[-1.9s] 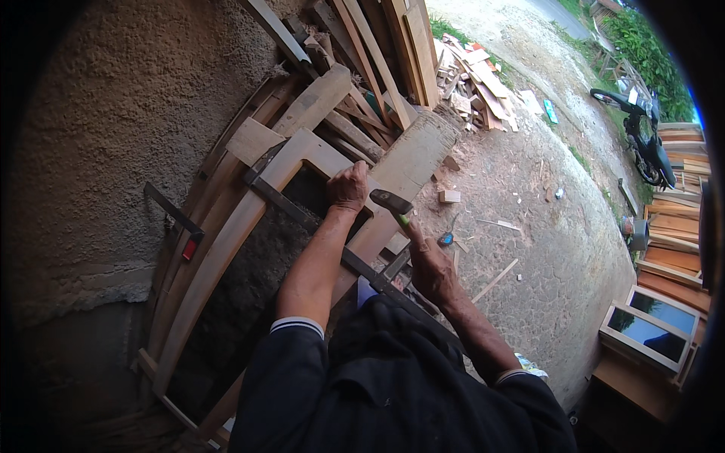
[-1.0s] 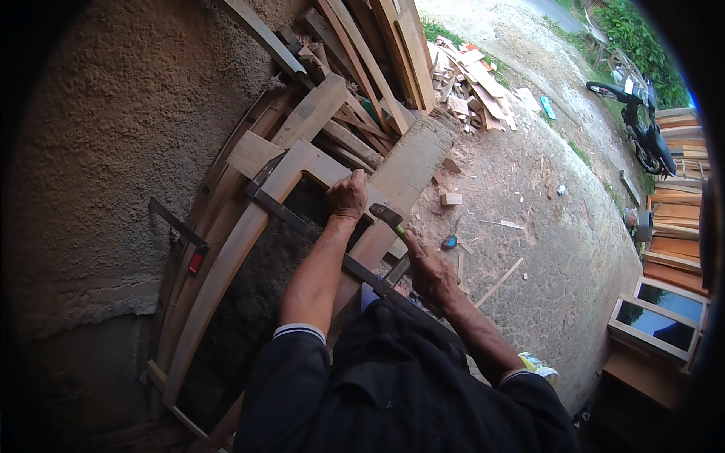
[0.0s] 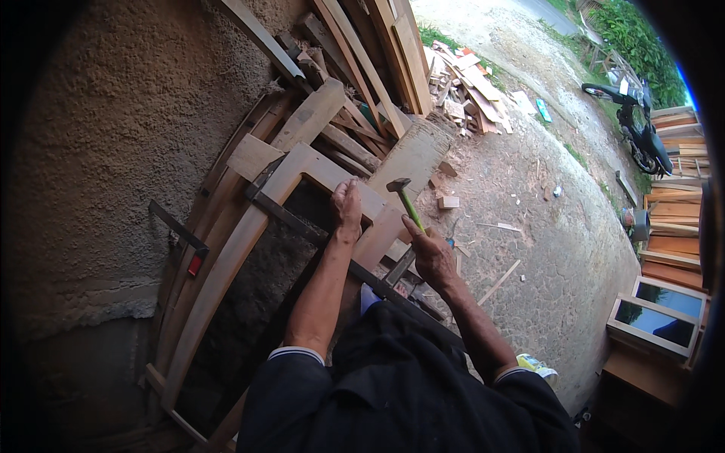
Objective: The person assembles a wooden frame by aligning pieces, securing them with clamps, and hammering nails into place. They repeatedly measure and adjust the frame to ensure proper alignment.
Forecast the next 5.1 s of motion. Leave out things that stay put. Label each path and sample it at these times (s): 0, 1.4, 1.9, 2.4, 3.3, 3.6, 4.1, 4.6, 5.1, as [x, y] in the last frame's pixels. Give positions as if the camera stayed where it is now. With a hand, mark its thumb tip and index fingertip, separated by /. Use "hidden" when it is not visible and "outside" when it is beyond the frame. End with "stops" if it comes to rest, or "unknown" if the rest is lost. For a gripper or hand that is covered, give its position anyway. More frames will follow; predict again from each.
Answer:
hammer with green handle: [411, 211] [391, 189] [383, 189] [403, 216] [400, 221] stops
left hand: [350, 183]/[356, 182] [372, 225]/[369, 222] [386, 219]/[382, 219] [382, 219]/[381, 217] [364, 169]/[363, 165] stops
right hand: [417, 243]/[407, 214] [397, 219]/[398, 213] [393, 218]/[394, 212] [419, 245]/[411, 217] [424, 257]/[411, 223] stops

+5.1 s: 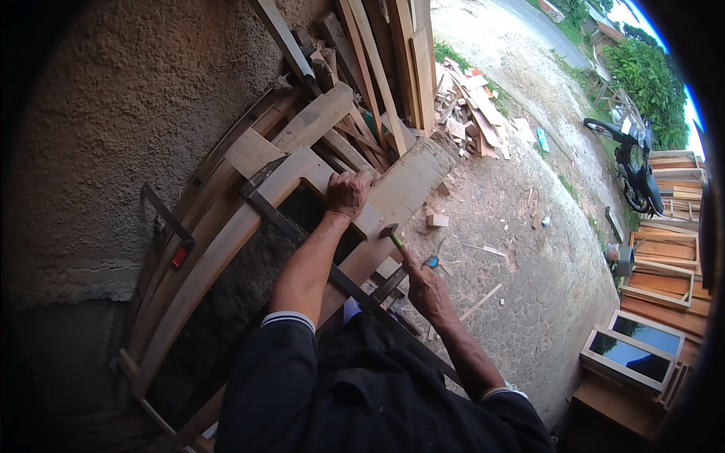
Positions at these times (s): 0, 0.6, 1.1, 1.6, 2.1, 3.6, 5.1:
hammer with green handle: [398, 242] [378, 186] [352, 157] [325, 140] [318, 143] [330, 168] [329, 168]
left hand: [368, 178]/[365, 178] [360, 204]/[362, 189] [305, 188]/[312, 184] [313, 169]/[312, 168] [317, 167]/[315, 173] [300, 166]/[301, 166] [299, 163]/[298, 168]
right hand: [417, 279]/[406, 245] [366, 216]/[368, 211] [342, 181]/[345, 179] [328, 163]/[328, 160] [321, 166]/[321, 161] [348, 198]/[338, 167] [345, 198]/[337, 170]

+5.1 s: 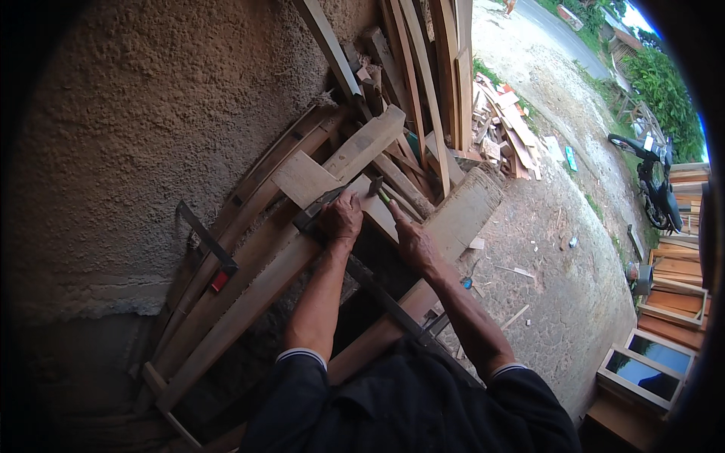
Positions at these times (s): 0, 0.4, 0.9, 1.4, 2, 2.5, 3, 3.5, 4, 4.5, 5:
hammer with green handle: [386, 199] [404, 222] [419, 236] [426, 247] stops
left hand: [353, 192]/[351, 195] [303, 200]/[342, 183] [381, 263]/[386, 244] [400, 351]/[408, 345] [390, 367]/[393, 359] [399, 337]/[399, 330] [402, 321]/[403, 313] [401, 319]/[401, 312] [407, 321]/[408, 315] [437, 332]/[444, 335] [411, 342]/[421, 351]
right hand: [403, 233]/[396, 203] [413, 249]/[411, 226] [427, 275]/[427, 251] [405, 399]/[400, 388] [424, 395]/[423, 391] [433, 373]/[435, 371] [433, 368]/[436, 368] [437, 363]/[437, 363] [446, 364]/[443, 364] [432, 348]/[436, 346] [413, 381]/[419, 373]

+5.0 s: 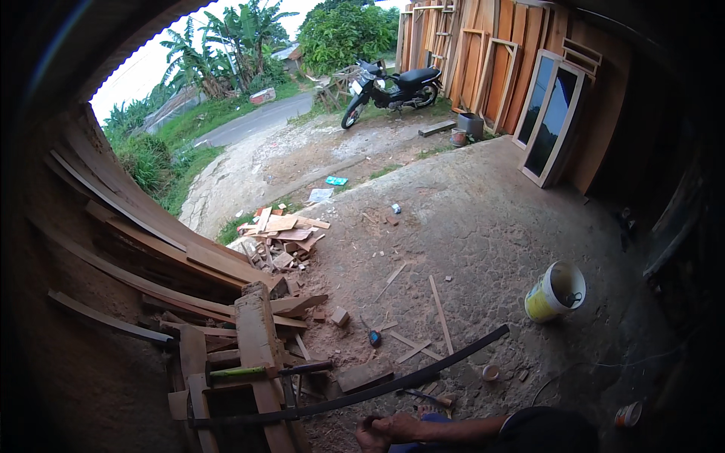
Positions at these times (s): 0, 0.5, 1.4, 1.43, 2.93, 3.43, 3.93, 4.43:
hammer with green handle: [238, 371] [238, 371] [238, 371] [238, 371] [232, 373] [218, 374] [205, 379] [203, 382]
left hand: [358, 417]/[371, 412] [312, 404]/[328, 402] [240, 405]/[251, 396] [239, 406]/[251, 397] [207, 389]/[211, 389] stops
right hand: [380, 435]/[375, 426] [338, 425]/[326, 413] [241, 402]/[247, 401] [241, 402]/[248, 401] [253, 375]/[249, 369] [234, 382]/[236, 375] [232, 384]/[215, 377] [231, 385]/[213, 378]

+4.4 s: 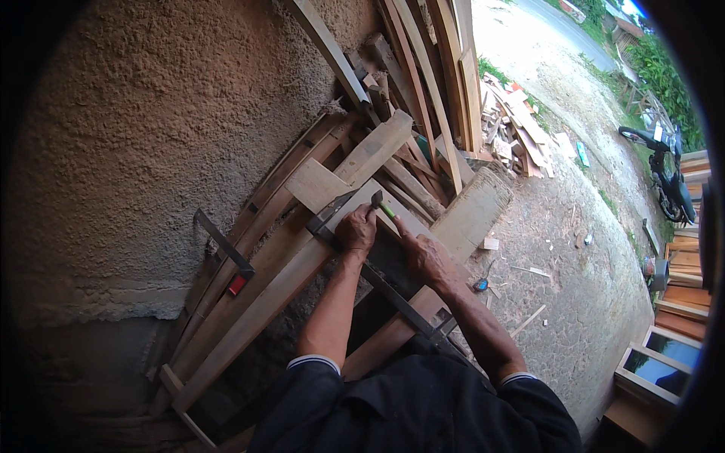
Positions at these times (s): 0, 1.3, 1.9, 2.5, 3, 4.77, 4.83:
hammer with green handle: [390, 213] [388, 210] [394, 202] [418, 199] [407, 197] [391, 204] [392, 204]
left hand: [372, 208]/[370, 208] [355, 199]/[355, 200] [367, 199]/[375, 206] [382, 214]/[394, 217] [386, 218]/[390, 219] [369, 205]/[366, 204] [367, 207]/[363, 206]
right hand: [414, 246]/[402, 216] [411, 245]/[400, 217] [408, 240]/[398, 216] [406, 226]/[407, 226] [394, 213]/[393, 217] [415, 243]/[403, 211] [416, 243]/[404, 210]

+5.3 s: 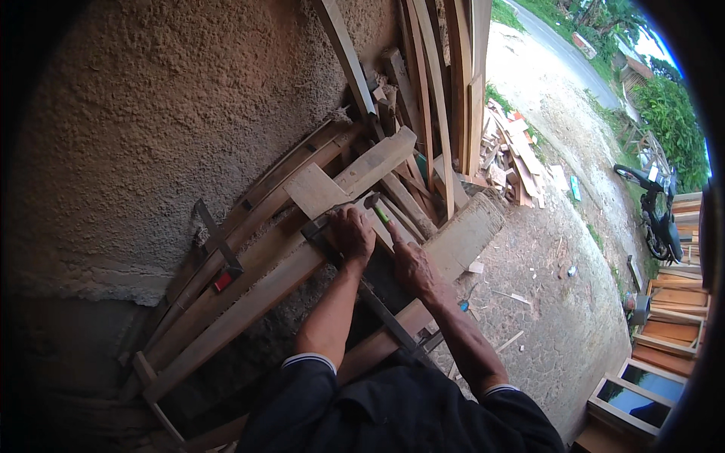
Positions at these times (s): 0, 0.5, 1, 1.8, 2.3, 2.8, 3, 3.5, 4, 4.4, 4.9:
hammer with green handle: [383, 216] [387, 219] [391, 220] [472, 234] [470, 250] stops
long metal bar clamp: [403, 339] [403, 339] [403, 339] [403, 339] [413, 350] [405, 349] [405, 346] [407, 346] [405, 346] [409, 347] [403, 344]
left hand: [364, 215]/[360, 213] [364, 214]/[358, 214] [364, 213]/[358, 214] [363, 221]/[355, 208] [429, 315]/[428, 279] [423, 312]/[423, 282] [424, 311]/[428, 282] [423, 307]/[427, 279] [423, 307]/[427, 278] [419, 320]/[417, 305] [389, 317]/[398, 321]
right hand: [401, 256]/[392, 222] [404, 255]/[397, 225] [408, 258]/[400, 226] [463, 247]/[475, 229] [451, 335]/[448, 338] [436, 336]/[435, 336] [438, 330]/[441, 321] [442, 335]/[430, 330] [439, 333]/[433, 321] [441, 331]/[445, 311] [441, 335]/[435, 324]

